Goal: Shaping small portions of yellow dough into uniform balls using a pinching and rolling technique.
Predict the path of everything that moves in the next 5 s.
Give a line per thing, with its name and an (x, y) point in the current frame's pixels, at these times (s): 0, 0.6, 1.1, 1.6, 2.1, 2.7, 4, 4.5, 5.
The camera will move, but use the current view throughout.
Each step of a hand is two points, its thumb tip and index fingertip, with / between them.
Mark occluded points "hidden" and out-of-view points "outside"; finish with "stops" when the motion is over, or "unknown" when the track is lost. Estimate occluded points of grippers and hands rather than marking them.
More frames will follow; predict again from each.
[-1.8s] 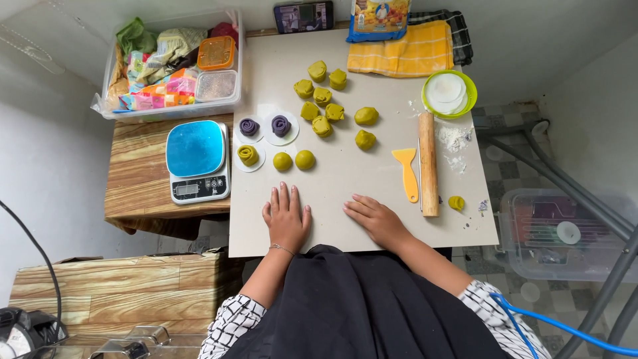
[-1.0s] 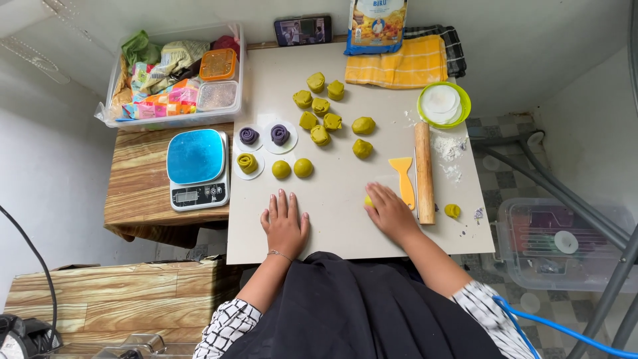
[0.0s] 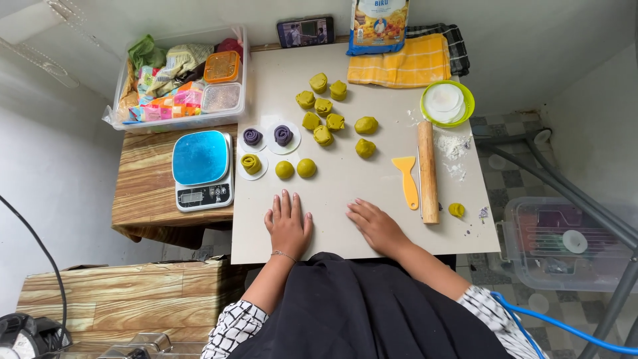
small yellow dough ball: hidden hidden hidden (369, 202) (371, 219) (366, 219) (361, 207) stops
right hand: (356, 226)/(348, 214) (355, 217)/(346, 204) (346, 203)/(343, 189) (364, 205)/(364, 190) (371, 226)/(367, 210) (363, 226)/(361, 208) (356, 216)/(353, 207) (359, 217)/(358, 209) (357, 217)/(352, 210)

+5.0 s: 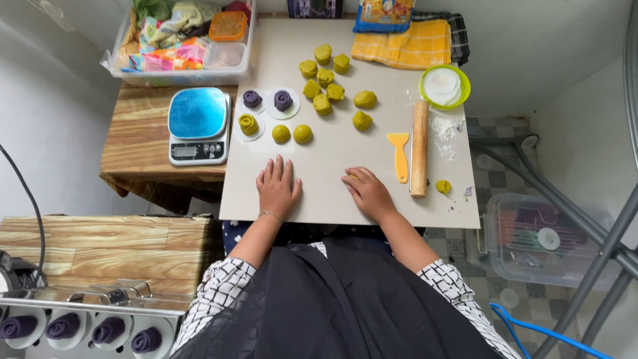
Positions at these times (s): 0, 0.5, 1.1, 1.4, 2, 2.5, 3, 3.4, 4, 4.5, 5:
right hand: (348, 185)/(343, 178) (349, 180)/(343, 170) (346, 170)/(348, 159) (355, 189)/(353, 175) (360, 188)/(355, 173) (345, 183)/(339, 170) (333, 177)/(330, 162) (352, 185)/(356, 168) (359, 179)/(362, 163) (355, 192)/(353, 177) (339, 191)/(332, 178)

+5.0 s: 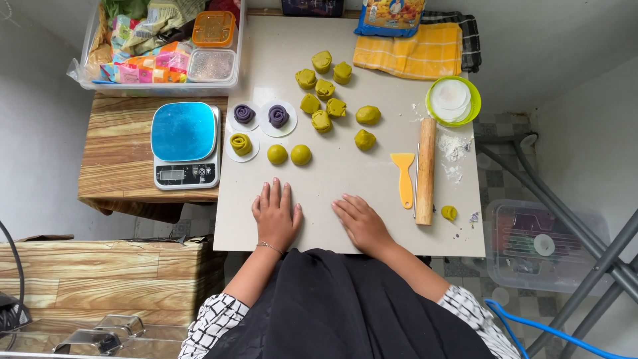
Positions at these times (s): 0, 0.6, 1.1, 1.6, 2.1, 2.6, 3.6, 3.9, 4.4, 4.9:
left hand: (297, 207)/(288, 186) (297, 207)/(289, 186) (309, 211)/(306, 190) stops
right hand: (340, 221)/(333, 206) (341, 211)/(334, 197) (347, 192)/(345, 179) (361, 206)/(365, 189) (360, 225)/(356, 209) (352, 217)/(342, 204) (357, 197)/(364, 182) (353, 213)/(345, 198) (341, 199)/(337, 186) (395, 198)/(392, 186)

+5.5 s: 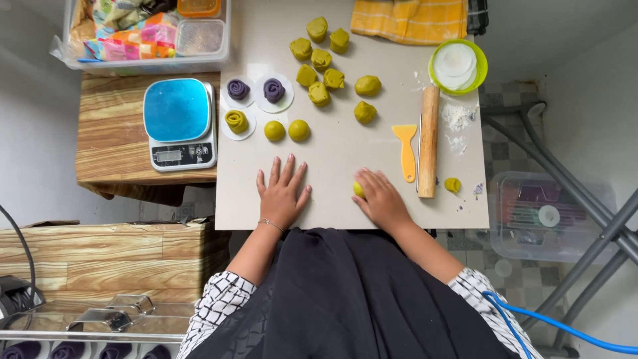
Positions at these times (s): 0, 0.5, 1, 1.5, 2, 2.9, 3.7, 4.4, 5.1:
right hand: (351, 198)/(355, 176) (348, 196)/(343, 184) (335, 184)/(330, 172) (350, 169)/(349, 156) (362, 187)/(369, 165) (344, 178)/(340, 164) (354, 199)/(347, 184) (361, 198)/(350, 184) (362, 197)/(360, 178)

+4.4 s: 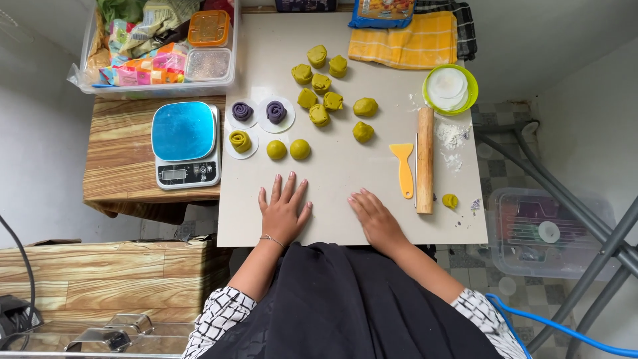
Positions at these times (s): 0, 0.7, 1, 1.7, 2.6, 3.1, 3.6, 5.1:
small yellow dough ball: hidden (360, 205) (358, 189) hidden hidden hidden (369, 194) (356, 189)
right hand: (360, 215)/(349, 201) (361, 214)/(359, 195) (347, 191)/(356, 168) (349, 189)/(348, 177) (343, 206)/(338, 192) (349, 187)/(347, 175) (361, 201)/(367, 179) (347, 189)/(351, 170)

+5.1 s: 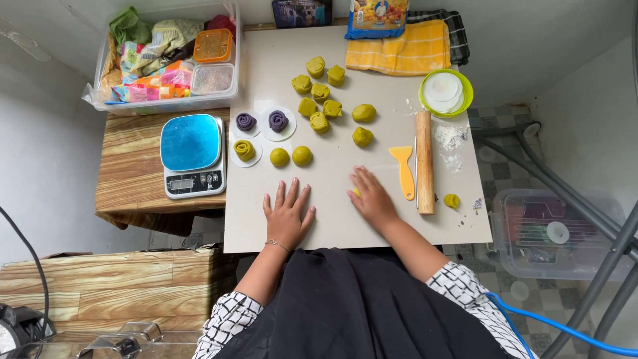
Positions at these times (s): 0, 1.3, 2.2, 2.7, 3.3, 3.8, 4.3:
small yellow dough ball: (357, 192) (365, 191) (364, 194) (363, 196) (360, 206) (355, 199) (351, 192)
right hand: (348, 193)/(351, 175) (357, 194)/(365, 178) (338, 202)/(337, 185) (357, 203)/(363, 180) (359, 214)/(357, 197) (340, 215)/(332, 201) (344, 193)/(346, 174)

